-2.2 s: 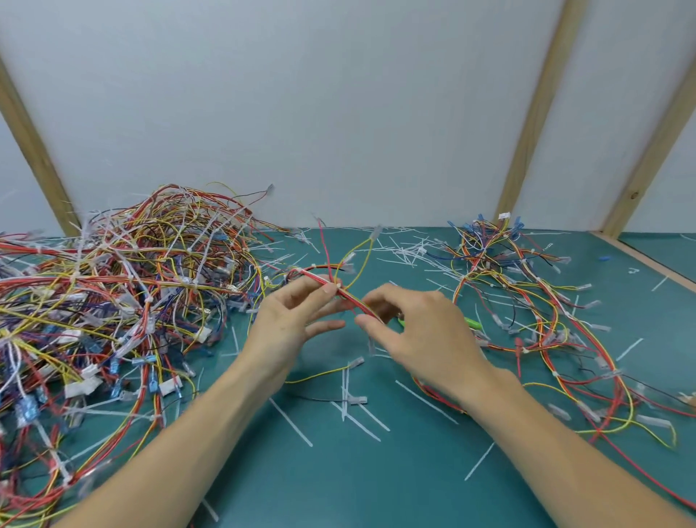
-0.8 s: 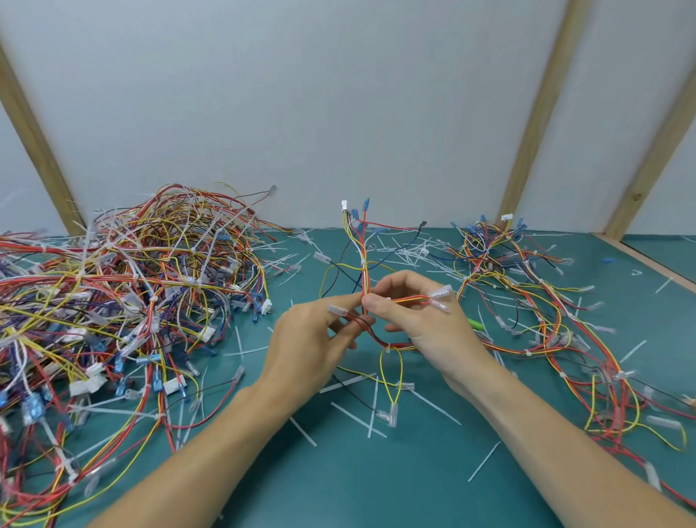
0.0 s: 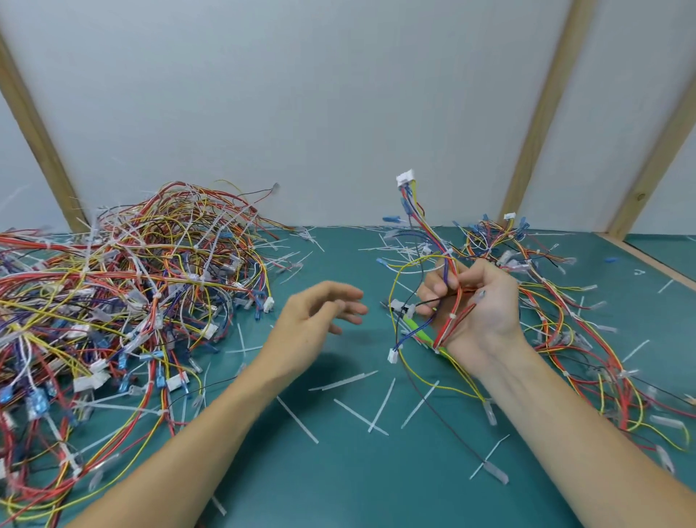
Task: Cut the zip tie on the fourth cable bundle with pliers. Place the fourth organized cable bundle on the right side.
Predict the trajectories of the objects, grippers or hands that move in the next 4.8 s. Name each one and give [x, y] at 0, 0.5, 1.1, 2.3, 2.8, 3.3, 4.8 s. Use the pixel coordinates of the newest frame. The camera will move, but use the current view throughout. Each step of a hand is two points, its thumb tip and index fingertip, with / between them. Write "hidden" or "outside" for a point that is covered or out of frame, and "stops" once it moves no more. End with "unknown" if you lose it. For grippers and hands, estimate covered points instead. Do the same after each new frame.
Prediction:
multicolored cable bundle: [451, 288] [459, 291] [359, 314] [353, 312] [481, 245] [507, 298] [429, 236]
left hand: [338, 306]/[358, 298] [377, 321]/[382, 330] [367, 303]/[359, 299] [358, 292]/[358, 285] [337, 293]/[350, 282] [344, 322]/[353, 317] [316, 317]/[317, 312]
right hand: [455, 281]/[458, 285] [461, 281]/[464, 284] [361, 331]/[346, 311] [349, 303]/[341, 319] [476, 221]/[463, 239] [503, 249]/[516, 229] [176, 285]/[168, 270]

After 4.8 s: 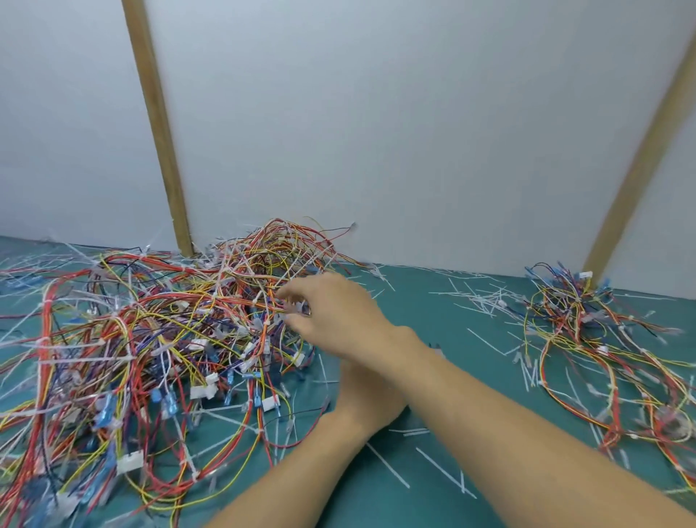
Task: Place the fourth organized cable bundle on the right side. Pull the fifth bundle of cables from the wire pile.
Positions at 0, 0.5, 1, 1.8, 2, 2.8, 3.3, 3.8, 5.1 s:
multicolored cable bundle: hidden [271, 266] [315, 200] [385, 283] [387, 304] [359, 292] [353, 250] [348, 300] [299, 281]
right hand: [284, 316]/[277, 301] [284, 256]/[280, 259] [333, 211]/[321, 219] [440, 264]/[433, 273] [429, 301]/[427, 314] [362, 287]/[367, 261] [388, 246]/[385, 264] [375, 275]/[368, 265] [342, 265]/[339, 276]

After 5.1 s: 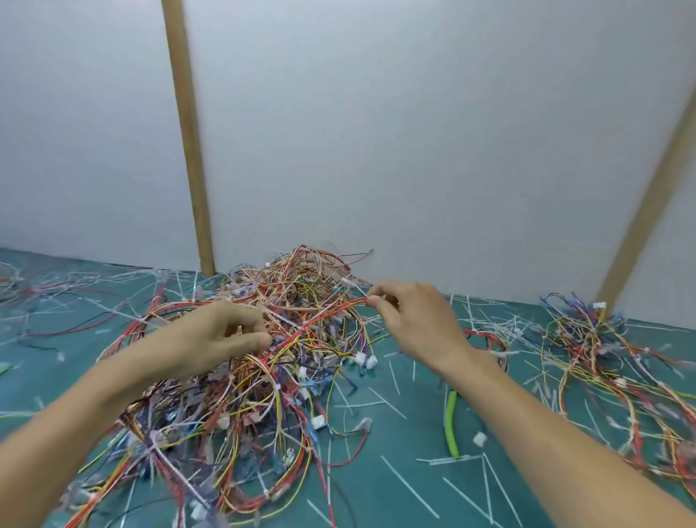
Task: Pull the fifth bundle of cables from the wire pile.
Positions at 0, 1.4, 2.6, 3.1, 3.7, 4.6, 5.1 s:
multicolored cable bundle: [332, 310] [331, 311] [325, 322] [311, 322] [315, 295] [316, 331] [397, 187]
left hand: [273, 337]/[258, 352] [292, 316]/[297, 325] [283, 353]/[282, 354] [294, 356]/[297, 368] [261, 353]/[255, 351] [303, 352]/[290, 366] [262, 371]/[257, 307]
right hand: [370, 295]/[368, 305] [385, 275]/[375, 270] [310, 333]/[312, 353] [297, 328]/[293, 345] [309, 297]/[308, 325] [341, 291]/[304, 320] [452, 110]/[423, 126]

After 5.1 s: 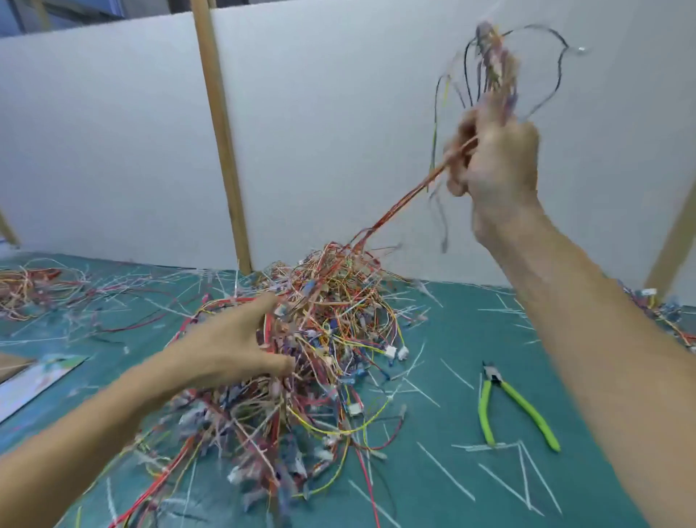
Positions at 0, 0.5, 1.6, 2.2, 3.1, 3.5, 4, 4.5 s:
multicolored cable bundle: [424, 183] [406, 304] [404, 306] [418, 310] [418, 242] [384, 293] [408, 296] [569, 220]
left hand: [302, 362]/[294, 302] [285, 361]/[253, 372] [360, 366]/[333, 349] [249, 251]/[241, 251] [349, 244]/[338, 259] [372, 304]/[373, 285] [377, 357]/[364, 350] [316, 251]/[338, 223]
right hand: [477, 102]/[448, 121] [413, 285]/[409, 294] [337, 346]/[351, 358] [340, 288]/[330, 327] [468, 246]/[471, 247] [389, 284]/[391, 309] [421, 294]/[418, 311] [565, 161]/[560, 169]

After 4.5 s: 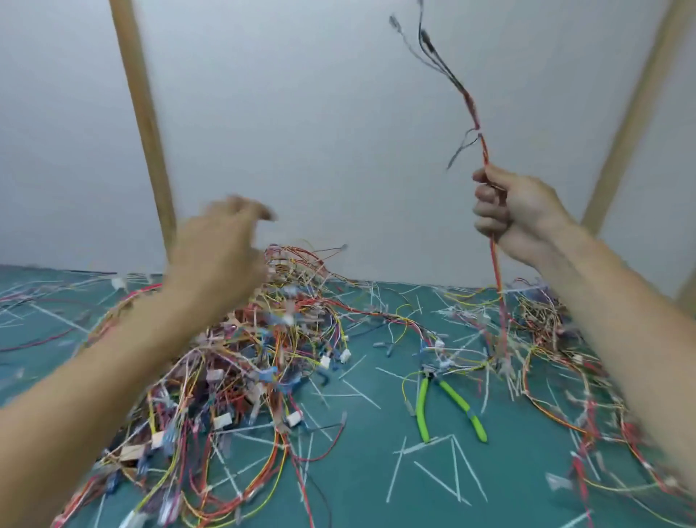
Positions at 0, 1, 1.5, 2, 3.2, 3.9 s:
green-handled cutting pliers: [437, 397] [437, 397] [437, 397] [437, 397] [451, 388] [543, 324]
multicolored cable bundle: [492, 223] [398, 339] [426, 334] [421, 359] [401, 310] [426, 196]
left hand: [247, 253]/[272, 224] [385, 325]/[400, 326] [389, 321]/[399, 344] [414, 250]/[401, 279] [367, 295]/[364, 318] [375, 174]/[385, 197]
right hand: [488, 169]/[483, 176] [424, 357]/[406, 347] [445, 351]/[446, 365] [438, 362]/[436, 377] [464, 376]/[469, 377] [523, 332]/[509, 321]

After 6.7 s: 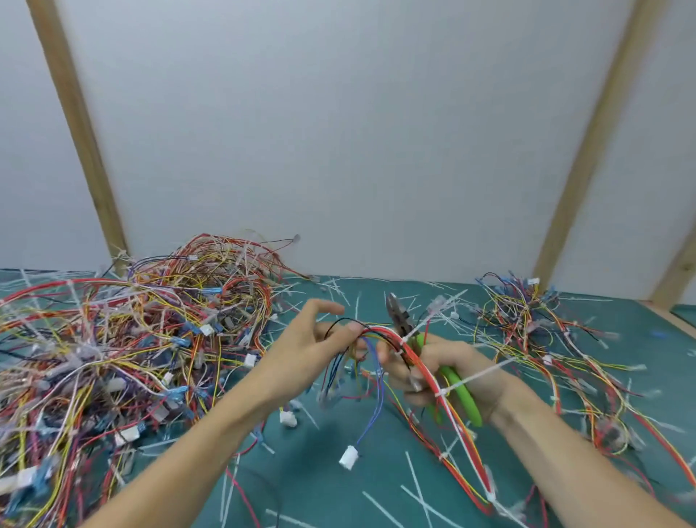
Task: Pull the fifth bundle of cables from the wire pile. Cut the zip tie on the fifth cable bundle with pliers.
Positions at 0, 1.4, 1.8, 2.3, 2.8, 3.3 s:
green-handled cutting pliers: [426, 357] [450, 335] [372, 339] [407, 352] [397, 353] [392, 356]
multicolored cable bundle: [419, 365] [387, 357] [358, 364] [366, 374] [364, 380] [361, 383]
left hand: [363, 324]/[354, 314] [344, 346]/[350, 368] [339, 342]/[352, 361] [348, 353]/[350, 355] [347, 362]/[342, 356] [348, 361]/[343, 356]
right hand: [411, 381]/[373, 365] [419, 310]/[430, 318] [365, 340]/[331, 334] [389, 363]/[398, 343] [389, 370]/[390, 340] [384, 372]/[385, 344]

